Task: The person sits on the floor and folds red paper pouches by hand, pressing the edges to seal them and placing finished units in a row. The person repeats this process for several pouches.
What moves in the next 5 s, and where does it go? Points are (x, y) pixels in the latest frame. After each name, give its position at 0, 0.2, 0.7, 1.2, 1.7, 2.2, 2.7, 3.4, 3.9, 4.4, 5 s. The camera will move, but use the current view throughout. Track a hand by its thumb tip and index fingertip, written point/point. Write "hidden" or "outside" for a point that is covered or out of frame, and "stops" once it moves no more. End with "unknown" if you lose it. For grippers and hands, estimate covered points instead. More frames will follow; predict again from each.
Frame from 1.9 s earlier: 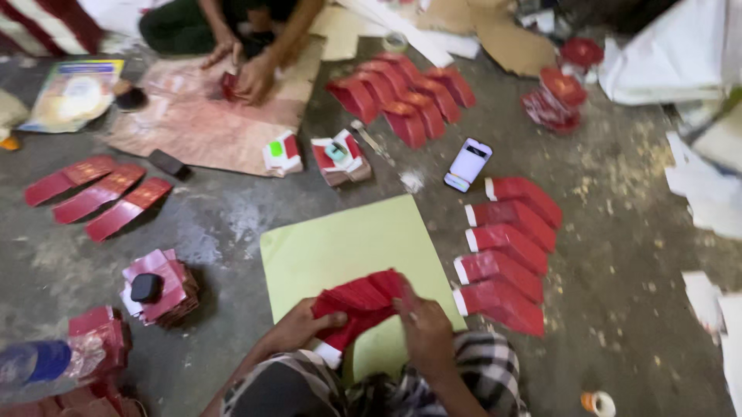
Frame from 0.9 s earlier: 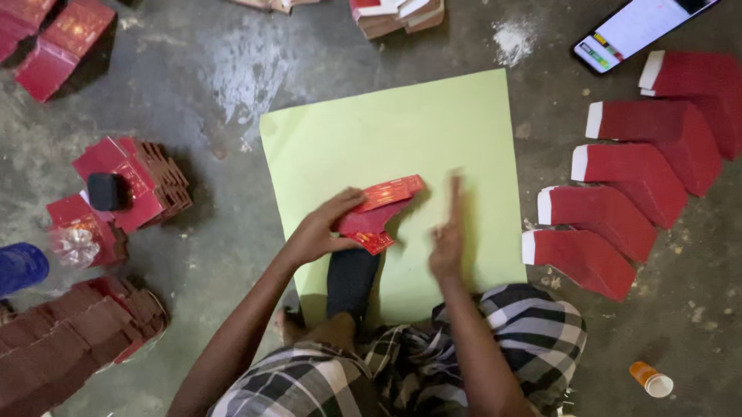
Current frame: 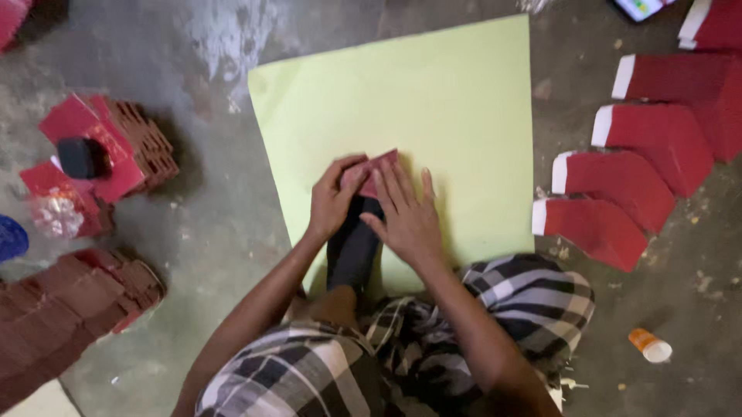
stack of red paper pouches with white flaps: (373, 174) (376, 192) (373, 190) (375, 200) (401, 197) (393, 182) (387, 191) (368, 201) (381, 190) (380, 191) (390, 198)
left hand: (358, 184)/(358, 171) (361, 181)/(364, 172) (355, 191)/(363, 186) (377, 229)/(364, 190) (390, 217)/(377, 196) (390, 184)/(384, 179) (388, 190)/(376, 177) (363, 215)/(361, 184) (359, 186)/(366, 183) (359, 182)/(362, 182) (383, 213)/(368, 199)
right hand: (374, 220)/(392, 178) (425, 197)/(446, 160) (371, 230)/(391, 185) (418, 213)/(413, 164) (443, 179)/(412, 186) (454, 153)/(441, 145) (391, 160)/(399, 134) (365, 242)/(386, 197) (392, 209)/(418, 170) (414, 176)/(391, 174) (423, 168)/(391, 184)

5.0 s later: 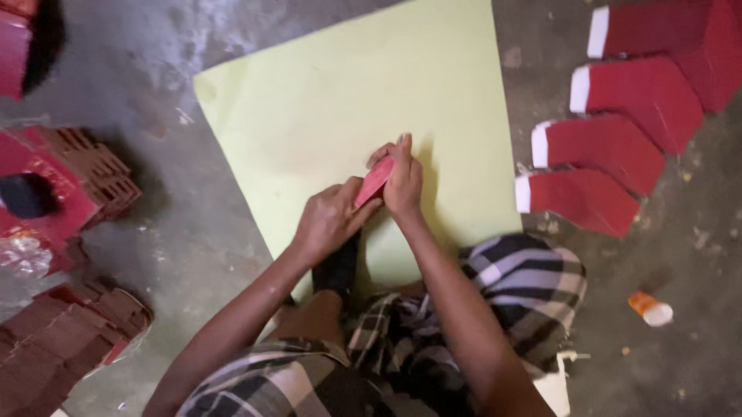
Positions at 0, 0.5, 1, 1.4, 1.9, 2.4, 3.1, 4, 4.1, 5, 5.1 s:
stack of red paper pouches with white flaps: (374, 182) (361, 142) (477, 222) (624, 349) (570, 393) (565, 358) (554, 352) (559, 280) (544, 277) (523, 260) (518, 260)
left hand: (367, 198)/(351, 184) (358, 160)/(338, 137) (469, 252)/(456, 202) (674, 411)/(664, 358) (590, 415)/(588, 384) (589, 400)/(587, 372) (576, 386)/(575, 364) (556, 305)/(573, 284) (545, 298)/(567, 281) (519, 269)/(531, 258) (524, 272)/(537, 259)
right hand: (407, 147)/(375, 166) (374, 208)/(378, 168) (539, 272)/(586, 225) outside/(662, 305) outside/(658, 391) (586, 397)/(581, 347) (559, 366)/(567, 352) (554, 286)/(550, 281) (542, 282)/(537, 277) (522, 271)/(522, 267) (518, 271)/(518, 267)

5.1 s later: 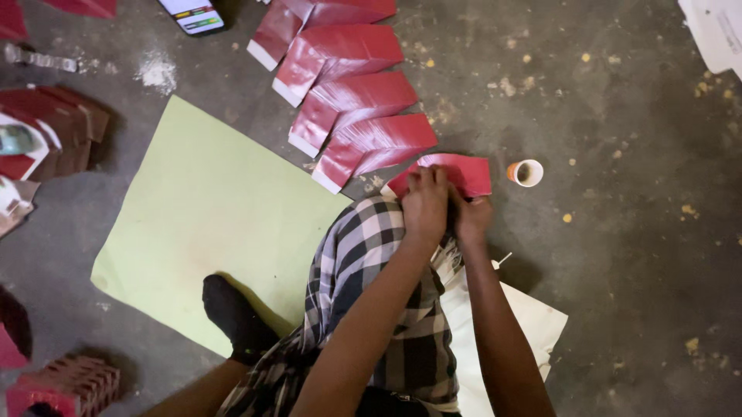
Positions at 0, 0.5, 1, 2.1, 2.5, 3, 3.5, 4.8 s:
stack of red paper pouches with white flaps: (443, 176) (431, 168) (426, 174) (445, 183) (392, 176) stops
left hand: (438, 185)/(435, 167) (426, 175)/(420, 164) (417, 175)/(406, 174) (425, 185)/(422, 174) (356, 137)/(357, 134) outside outside (216, 277)/(188, 259)
right hand: (450, 184)/(453, 179) (447, 182)/(457, 190) (445, 181)/(450, 187) (442, 194)/(452, 173) (444, 136)/(447, 130) outside outside (182, 278)/(174, 236)

